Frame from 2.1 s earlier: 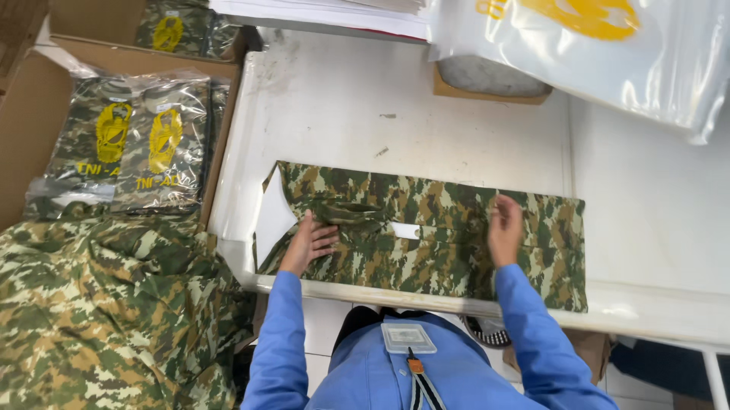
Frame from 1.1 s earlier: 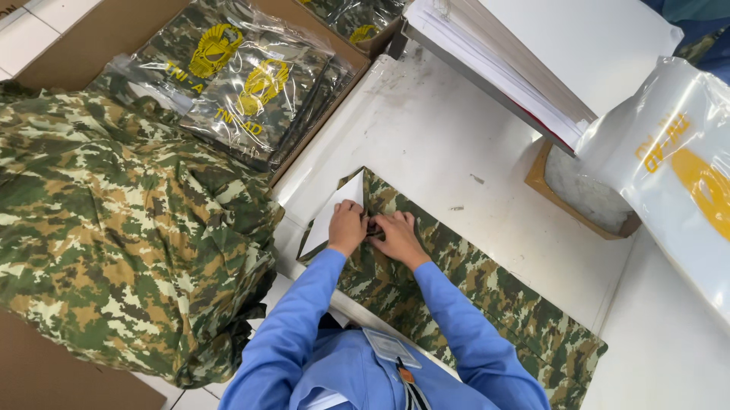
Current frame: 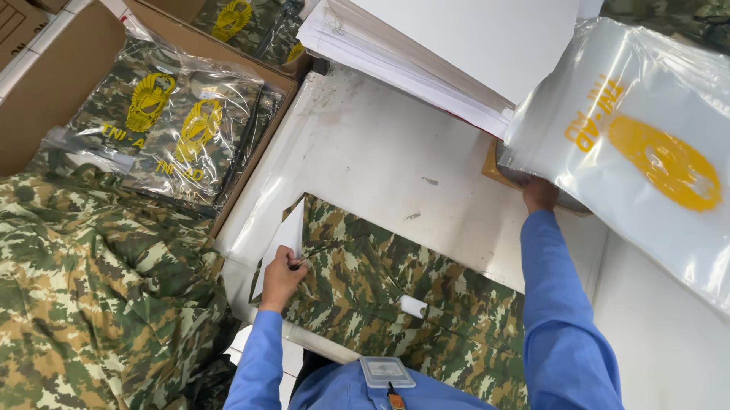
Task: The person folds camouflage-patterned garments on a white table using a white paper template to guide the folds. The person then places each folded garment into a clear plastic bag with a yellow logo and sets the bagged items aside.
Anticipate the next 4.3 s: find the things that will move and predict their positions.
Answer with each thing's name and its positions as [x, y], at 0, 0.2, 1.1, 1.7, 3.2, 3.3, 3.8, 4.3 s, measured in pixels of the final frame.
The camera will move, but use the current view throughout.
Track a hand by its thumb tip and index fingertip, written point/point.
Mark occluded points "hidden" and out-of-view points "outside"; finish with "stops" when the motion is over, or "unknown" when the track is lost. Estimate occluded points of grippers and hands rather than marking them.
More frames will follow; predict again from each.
camouflage T-shirt: [422, 298] [424, 297] [403, 300] [406, 296] [406, 302] [397, 298] [316, 270] [345, 295]
left hand: [305, 273]/[296, 267] [305, 274]/[297, 268] [305, 280]/[296, 276] [302, 275]/[292, 273] [392, 314]/[397, 297] [395, 317]/[402, 300] [289, 326]/[267, 313] [287, 275]/[287, 270]
right hand: [525, 176]/[529, 185] [518, 175]/[523, 180] [317, 272]/[314, 269] [309, 269]/[305, 265] [534, 351]/[550, 346] [507, 324]/[525, 313] [355, 228]/[351, 214] [395, 308]/[405, 296]

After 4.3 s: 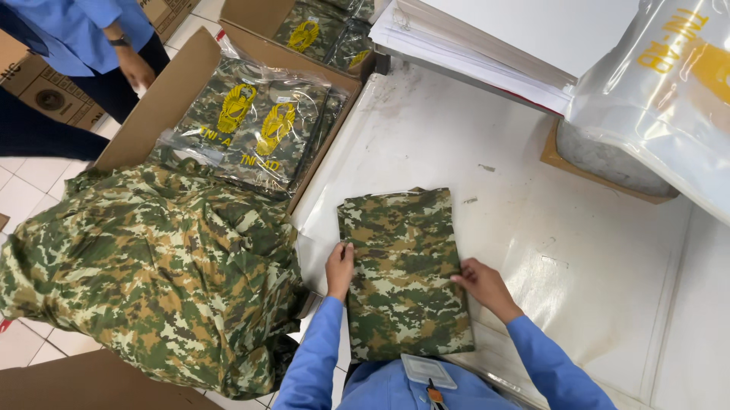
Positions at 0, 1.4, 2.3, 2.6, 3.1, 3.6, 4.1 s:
camouflage T-shirt: [404, 273] [402, 265] [402, 242] [455, 153] [451, 217] [450, 223] [449, 224]
left hand: [350, 252]/[349, 250] [347, 200]/[342, 197] [360, 174]/[348, 172] [388, 169]/[385, 152] [413, 305]/[420, 294] [447, 314]/[451, 296] [444, 312]/[451, 295]
right hand: [453, 286]/[462, 276] [428, 194]/[433, 191] [443, 175]/[452, 175] [539, 170]/[544, 165] [529, 299]/[512, 293] [663, 120]/[695, 88] [654, 185]/[646, 157]

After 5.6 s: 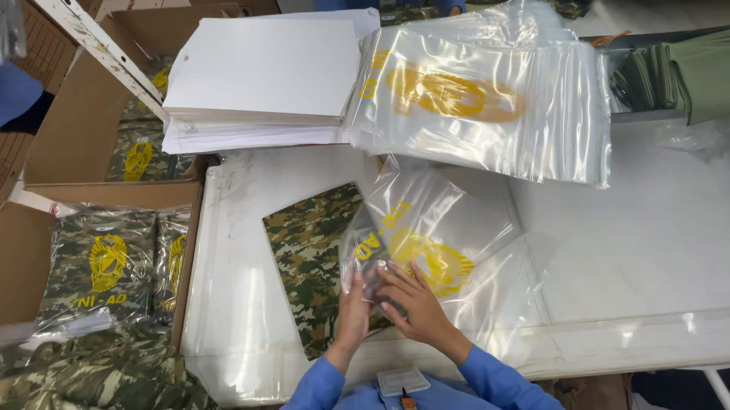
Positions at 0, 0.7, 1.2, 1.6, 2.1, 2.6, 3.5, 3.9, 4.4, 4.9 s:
clear plastic bag with yellow logo: [439, 264] [375, 281] [375, 281] [375, 281] [375, 281] [371, 276] [337, 261] [333, 267] [330, 264] [302, 218]
stack of clear plastic bags: [485, 105] [478, 102] [487, 72] [474, 66] [479, 83] stops
left hand: [359, 280]/[356, 263] [394, 231]/[373, 198] [446, 137]/[450, 110] [455, 126]/[448, 90] [424, 187]/[413, 154] [382, 319]/[373, 291] [342, 305]/[351, 285] [372, 307]/[376, 308] [374, 314]/[382, 307] [273, 298]/[259, 278]
right hand: [383, 310]/[379, 305] [630, 170]/[627, 186] [607, 94]/[635, 86] [591, 76]/[609, 58] [524, 182]/[534, 166] [430, 318]/[433, 316] [406, 313]/[413, 307] [381, 313]/[387, 312] [402, 310]/[405, 289] [373, 255]/[372, 240]

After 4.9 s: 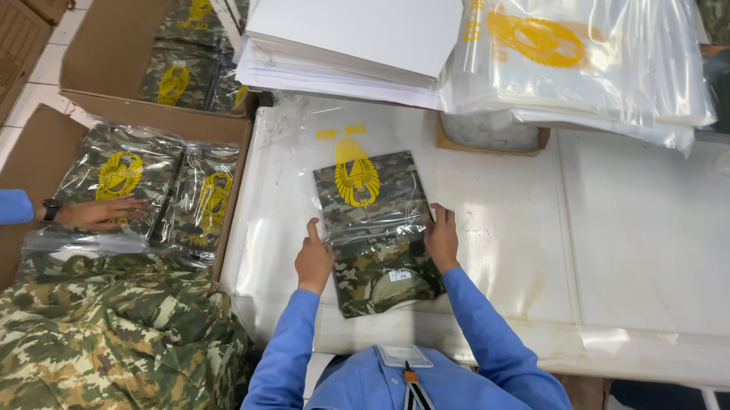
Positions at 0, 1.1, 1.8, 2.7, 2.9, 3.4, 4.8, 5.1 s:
camouflage T-shirt: [379, 233] [379, 233] [391, 249] [379, 245] [381, 257] [381, 257] [412, 247] [396, 240]
clear plastic bag with yellow logo: [359, 177] [368, 135] [370, 138] [352, 142] [369, 139] [376, 232] [422, 246] [403, 238]
left hand: [325, 252]/[315, 229] [323, 176]/[320, 168] [326, 194]/[317, 184] [319, 210]/[312, 201] [319, 204]/[312, 196] [318, 322]/[320, 327] [401, 297]/[395, 271] [383, 310]/[375, 286]
right hand: [431, 228]/[433, 213] [420, 158]/[425, 163] [334, 241]/[329, 238] [394, 201]/[423, 180] [425, 204]/[428, 201] [440, 317]/[443, 314] [510, 308]/[510, 300] [420, 284]/[431, 282]

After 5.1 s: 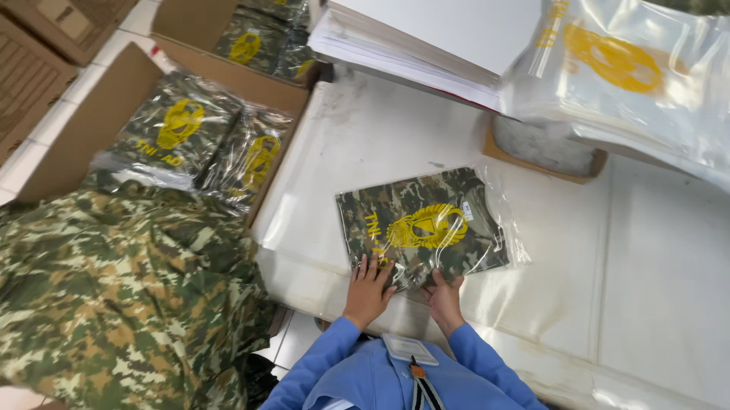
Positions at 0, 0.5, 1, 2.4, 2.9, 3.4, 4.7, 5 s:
camouflage T-shirt: [422, 230] [286, 176] [239, 121] [253, 158] stops
clear plastic bag with yellow logo: [429, 229] [292, 176] [245, 121] [255, 158] stops
camouflage T-shirt: hidden hidden hidden hidden [501, 290] outside [452, 272] [452, 270]
left hand: [395, 293]/[393, 268] [218, 299]/[228, 290] [196, 293]/[192, 278] unknown
right hand: [436, 277]/[447, 278] [315, 195]/[337, 178] [252, 144]/[260, 128] [303, 389]/[273, 367] [593, 345]/[598, 342] outside [595, 409]/[616, 402] [560, 300]/[572, 287]

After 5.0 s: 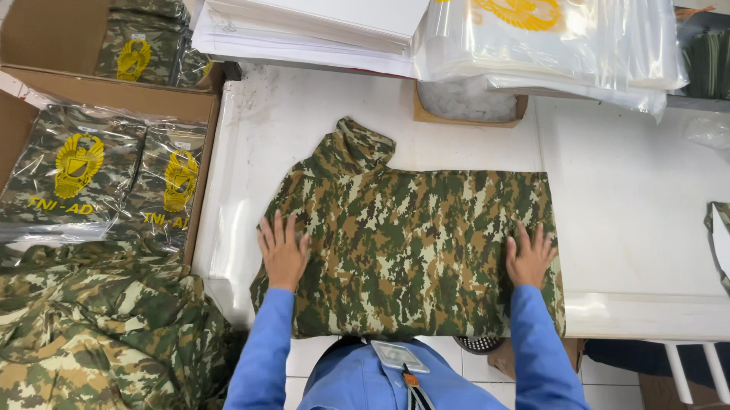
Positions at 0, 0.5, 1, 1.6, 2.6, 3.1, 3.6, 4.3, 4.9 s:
camouflage T-shirt: [408, 248] [409, 244] [433, 238] [433, 238] [433, 238] [433, 238] [433, 238] [443, 234] [439, 255]
white paper template: hidden hidden outside outside [375, 239] [340, 259] [338, 261] [347, 260] [347, 260]
left hand: [305, 241]/[290, 225] [322, 144]/[301, 122] [426, 37]/[390, 21] [286, 9]/[305, 2] [309, 300]/[301, 289] [277, 312]/[260, 294] [303, 309]/[284, 289] [288, 181]/[283, 176] [285, 235]/[284, 231]
right hand: [514, 247]/[522, 231] [524, 211]/[539, 200] [486, 200]/[495, 186] [466, 210]/[462, 198] [441, 250]/[442, 241] [409, 254]/[409, 245] [409, 258]/[417, 254] [471, 200]/[477, 195] [559, 253]/[559, 249]

